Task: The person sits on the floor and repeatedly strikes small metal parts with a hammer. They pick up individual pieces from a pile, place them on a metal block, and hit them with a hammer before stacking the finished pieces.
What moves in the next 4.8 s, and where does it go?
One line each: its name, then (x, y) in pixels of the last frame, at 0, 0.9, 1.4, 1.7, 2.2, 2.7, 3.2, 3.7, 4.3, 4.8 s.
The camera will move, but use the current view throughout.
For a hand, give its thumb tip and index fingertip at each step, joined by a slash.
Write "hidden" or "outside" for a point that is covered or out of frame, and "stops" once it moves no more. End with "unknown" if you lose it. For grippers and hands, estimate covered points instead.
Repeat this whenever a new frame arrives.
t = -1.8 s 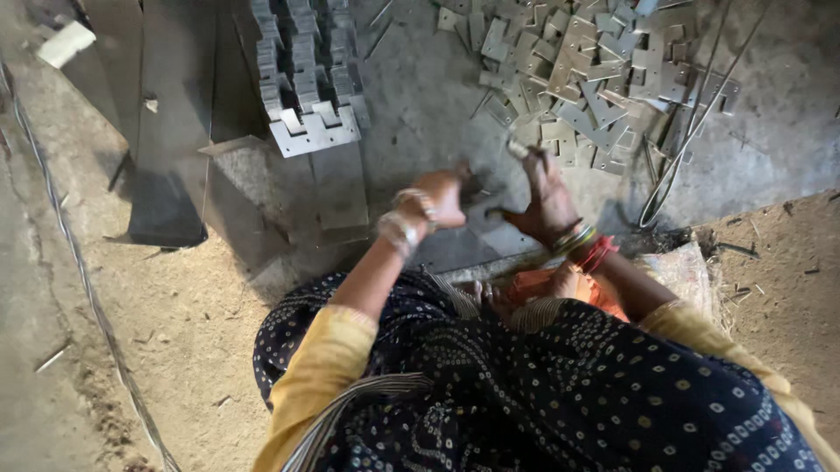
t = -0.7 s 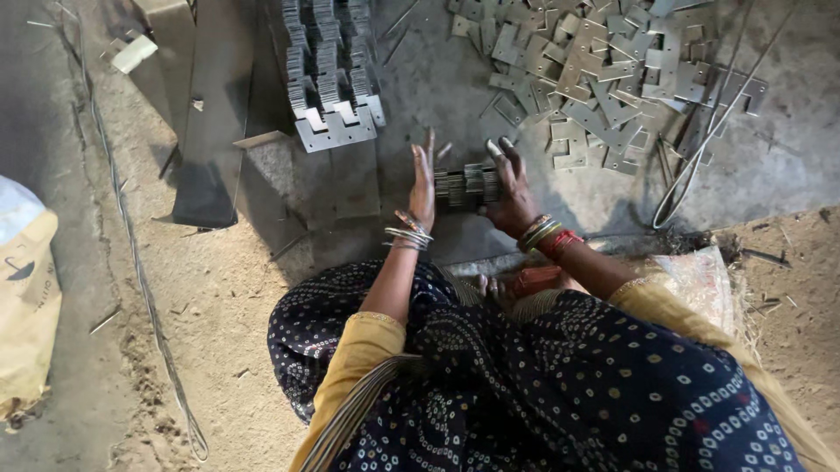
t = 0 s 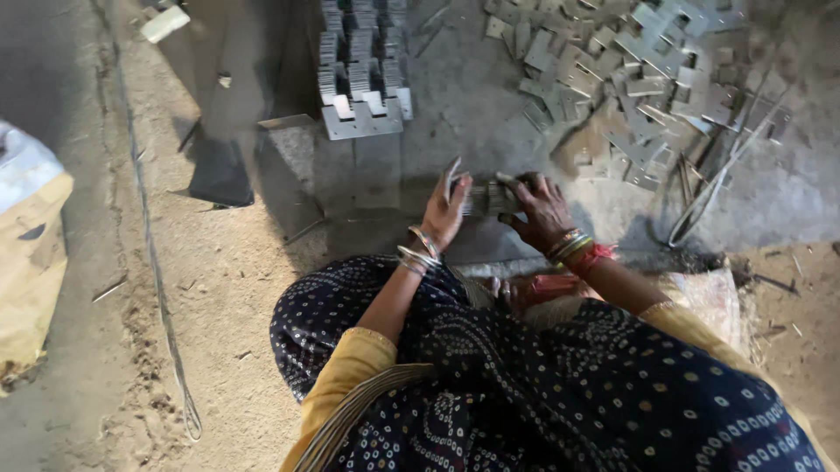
small bundle of metal hinge plates: (488, 198) (391, 154) (386, 143) (402, 177) (398, 138) (392, 142) (388, 150) (396, 162) (392, 144) hidden
long row of stacked hinge plates: (362, 66) (362, 66) (362, 66) (362, 66) (362, 66) (381, 78) (374, 87) (384, 94) (379, 77) (394, 69)
left hand: (465, 182)/(456, 159) (402, 224)/(411, 210) (425, 228)/(426, 220) (442, 258)/(442, 252) (436, 250)/(430, 240) (333, 117)/(333, 100) (320, 100)/(325, 83) (315, 42)/(349, 35) (334, 139)/(330, 116) (350, 145)/(341, 130)
right hand: (503, 221)/(503, 176) (410, 179)/(410, 132) (406, 179)/(382, 120) (414, 207)/(398, 154) (405, 161)/(395, 114) (399, 158)/(442, 82) (421, 136)/(454, 62) (400, 111)/(436, 37) (410, 165)/(416, 92) (491, 165)/(494, 116)

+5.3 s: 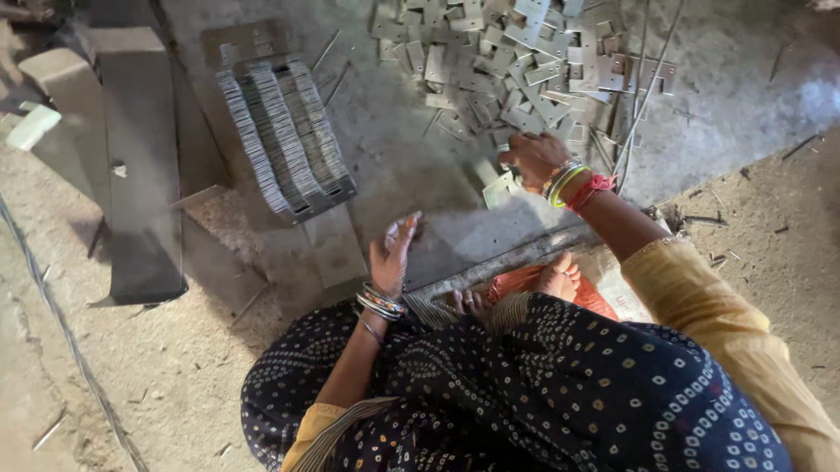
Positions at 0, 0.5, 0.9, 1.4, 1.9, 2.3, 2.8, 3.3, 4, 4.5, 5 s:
U-shaped bent metal wire: (643, 92) (643, 92) (643, 92) (643, 92) (645, 95) (661, 94) (679, 13) (596, 93) (670, 138) (658, 192) (692, 177)
handful of notched hinge plates: (496, 181) (434, 240) (420, 249) (410, 244) (413, 252) (419, 243) (412, 243) (417, 240) (411, 240) (414, 239) (419, 240)
notched steel hinge plate: hidden hidden hidden hidden hidden hidden hidden hidden (631, 108) (621, 119) (587, 159)
left hand: (407, 223)/(413, 216) (407, 212)/(439, 214) (417, 227)/(426, 225) (408, 226)/(416, 227) (417, 226)/(421, 231) (424, 225)/(421, 223) (415, 227)/(418, 225) (421, 220)/(422, 221) (418, 220)/(419, 219) (420, 217)/(422, 217) (423, 215)/(425, 213)
right hand: (524, 172)/(503, 162) (549, 133)/(553, 108) (582, 65)/(613, 35) (528, 129)/(550, 98) (597, 129)/(623, 99) (643, 125)/(653, 118) (666, 4)/(673, 5) (577, 209)/(596, 179) (663, 240)/(683, 204) (670, 297)/(688, 266) (712, 280)/(732, 246)

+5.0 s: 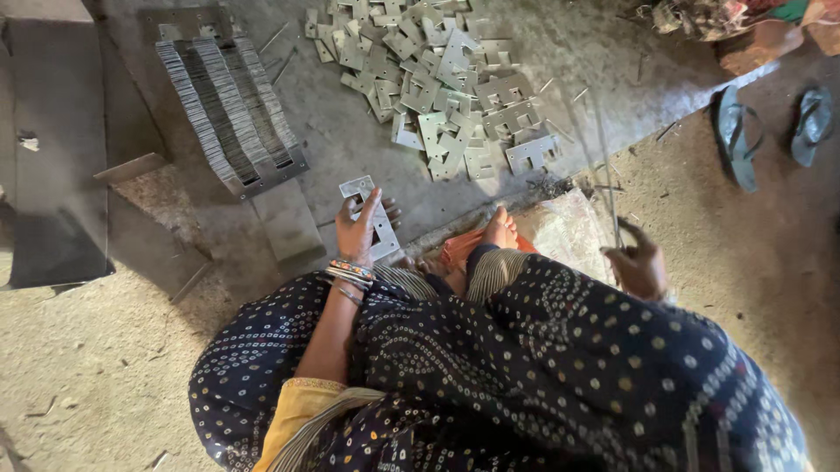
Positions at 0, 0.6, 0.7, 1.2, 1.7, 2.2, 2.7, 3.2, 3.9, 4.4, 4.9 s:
U-shaped bent metal wire: (597, 164) (591, 81) stops
handful of notched hinge plates: (370, 218) (362, 213) (365, 217) (397, 176) (394, 185) (394, 184) (390, 177) (367, 191) (362, 204) stops
notched steel hinge plate: (533, 155) (533, 155) (533, 155) (533, 155) (533, 155) (503, 145) (448, 160) hidden hidden hidden hidden
notched steel hinge plate: hidden hidden hidden hidden hidden hidden (387, 100) (387, 100) (387, 100) (389, 105) (386, 144)
left hand: (376, 191)/(375, 191) (373, 211)/(365, 200) (377, 214)/(375, 205) (381, 143)/(401, 152) (389, 164)/(401, 162) (379, 165)/(386, 165) (365, 156)/(400, 162) (336, 171)/(369, 168) (335, 177)/(370, 182) (341, 182)/(365, 183) (343, 188)/(366, 186)
right hand: (608, 249)/(620, 221) (533, 110)/(531, 85) (513, 99)/(495, 76) (495, 97)/(491, 84) (499, 118)/(490, 95) (510, 152)/(498, 126) (476, 143)/(468, 130) (434, 137)/(423, 124) (436, 152)/(434, 136) (397, 145)/(391, 128) (403, 164)/(396, 142)

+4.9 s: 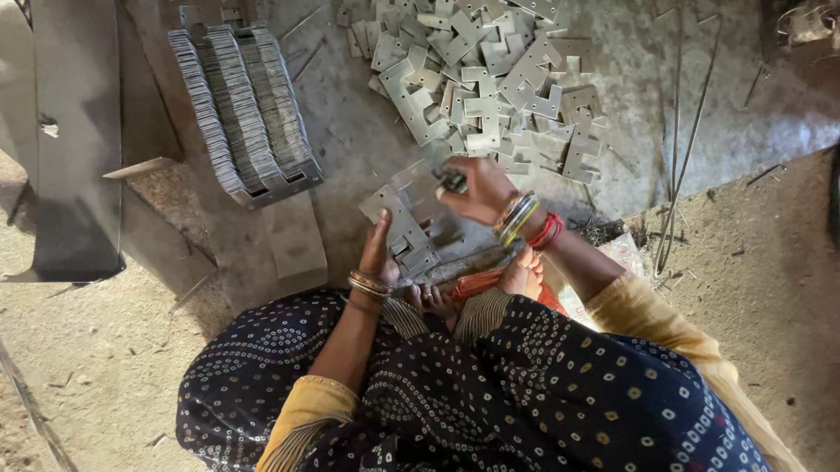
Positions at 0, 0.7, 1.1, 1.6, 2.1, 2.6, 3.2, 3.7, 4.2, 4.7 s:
left hand: (387, 212)/(412, 209) (391, 211)/(398, 207) (386, 207)/(405, 213) (399, 213)/(413, 212) (403, 213)/(413, 210) (403, 211)/(416, 212) (392, 210)/(412, 213) (381, 199)/(422, 210) (385, 207)/(401, 200) (357, 200)/(412, 204)
right hand: (452, 192)/(449, 167) (530, 93)/(522, 44) (504, 146)/(505, 99) (492, 180)/(491, 144) (497, 177)/(495, 158) (485, 197)/(491, 167) (504, 159)/(502, 147) (507, 147)/(504, 111) (484, 172)/(479, 148) (476, 164)/(480, 137)

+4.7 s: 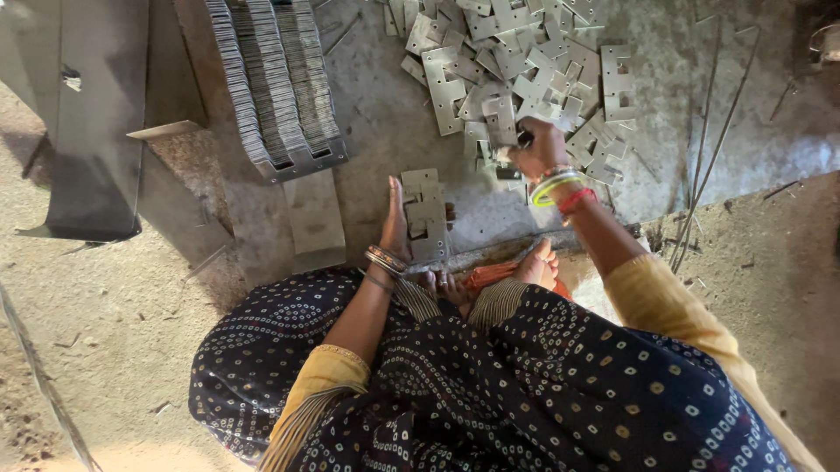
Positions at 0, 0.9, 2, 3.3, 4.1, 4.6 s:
left hand: (388, 181)/(440, 190) (382, 184)/(425, 180) (403, 185)/(439, 194) (417, 192)/(425, 185) (411, 197)/(423, 189) (397, 199)/(402, 190)
right hand: (506, 156)/(513, 130) (555, 96)/(559, 74) (513, 157)/(507, 120) (481, 183)/(492, 160) (549, 161)/(547, 138) (622, 100)/(637, 85)

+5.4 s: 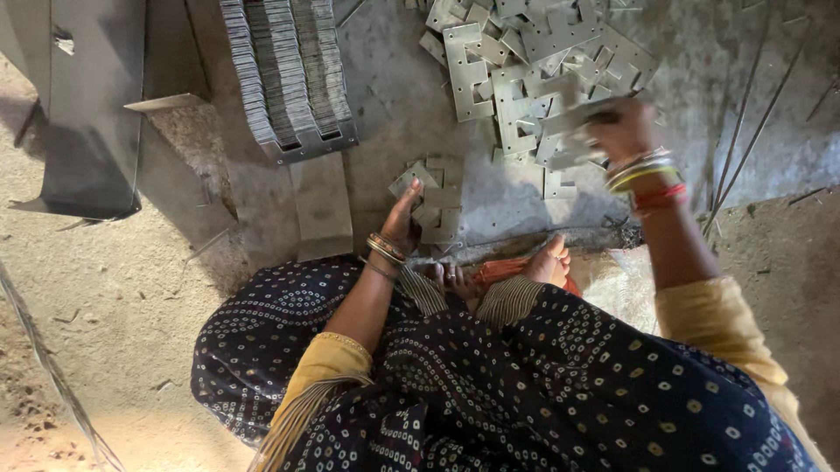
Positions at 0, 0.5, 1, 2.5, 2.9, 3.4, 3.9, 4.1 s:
notched steel hinge plate: (584, 115) (433, 183) (426, 185) hidden hidden hidden hidden hidden
notched steel hinge plate: hidden (634, 119) (610, 127) (647, 136) hidden hidden hidden hidden
notched steel hinge plate: hidden (569, 128) (569, 128) (569, 128) (569, 128) (573, 122) (557, 141) (452, 186)
left hand: (414, 183)/(438, 185) (412, 182)/(422, 171) (406, 184)/(410, 174) (418, 186)/(432, 182) (419, 176)/(443, 172) (409, 185)/(419, 175) (415, 184)/(439, 179) (412, 185)/(438, 182)
right hand: (585, 128)/(583, 113) (615, 131)/(638, 125) (602, 140)/(627, 129) (649, 135)/(657, 130) (534, 174)/(541, 150) (563, 145)/(594, 130) (563, 150)/(558, 131) (543, 131)/(543, 113)

